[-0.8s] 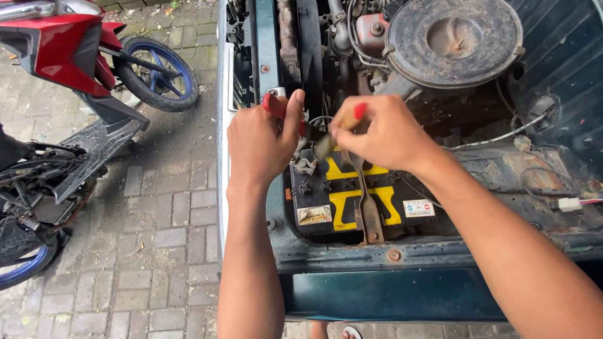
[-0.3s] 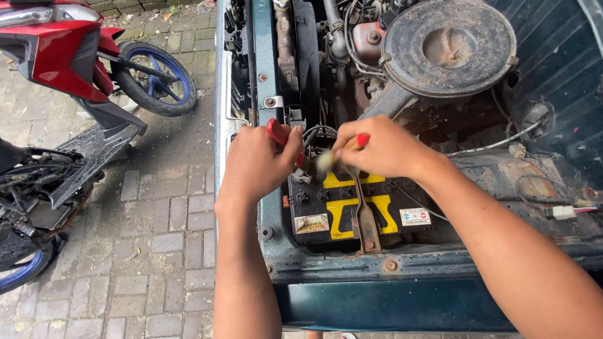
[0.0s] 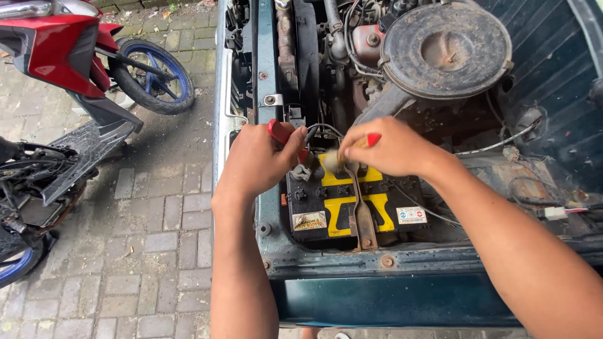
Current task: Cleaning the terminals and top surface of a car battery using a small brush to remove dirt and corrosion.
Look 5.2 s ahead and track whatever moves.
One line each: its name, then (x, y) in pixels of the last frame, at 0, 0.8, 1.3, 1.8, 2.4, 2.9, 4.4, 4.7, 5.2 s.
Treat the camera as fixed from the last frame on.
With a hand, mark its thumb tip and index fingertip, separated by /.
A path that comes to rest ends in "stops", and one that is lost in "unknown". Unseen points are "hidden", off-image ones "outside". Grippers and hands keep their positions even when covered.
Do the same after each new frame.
red-handled brush with dark bristles: (289, 143) (319, 139) (317, 158) (313, 150) (311, 156) (312, 152) (323, 155) (319, 162) (319, 160)
wooden brush with red tip and pale bristles: (351, 150) (390, 145) (368, 149) (363, 163) (365, 159) (370, 156) (392, 149) (383, 155) (374, 163)
left hand: (301, 130)/(294, 159) (332, 133)/(331, 146) (330, 151)/(328, 169) (323, 140)/(315, 158) (327, 150)/(322, 172) (323, 145)/(319, 168) (333, 146)/(330, 161) (335, 173)/(336, 166) (331, 161)/(337, 163)
right hand: (351, 150)/(340, 156) (383, 147)/(378, 146) (360, 155)/(361, 158) (357, 167)/(356, 169) (357, 162)/(361, 164) (363, 158)/(366, 160) (388, 142)/(402, 157) (382, 151)/(390, 165) (376, 163)/(380, 170)

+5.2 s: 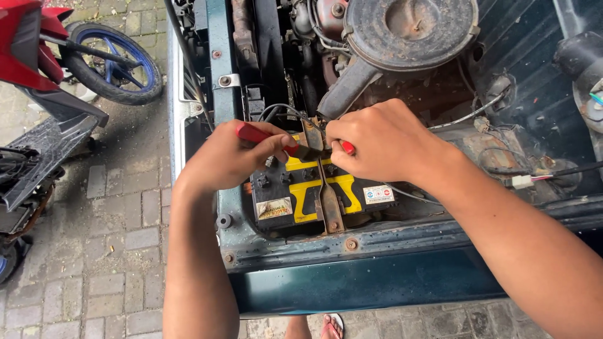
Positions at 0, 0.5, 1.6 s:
red-handled brush with dark bristles: (276, 143) (269, 144) (254, 145)
wooden brush with red tip and pale bristles: (335, 142) (338, 140) (329, 154)
left hand: (288, 144)/(297, 145) (276, 137)/(280, 147) (267, 135)/(274, 154)
right hand: (337, 143)/(343, 150) (335, 138)/(341, 146) (332, 154)/(345, 163)

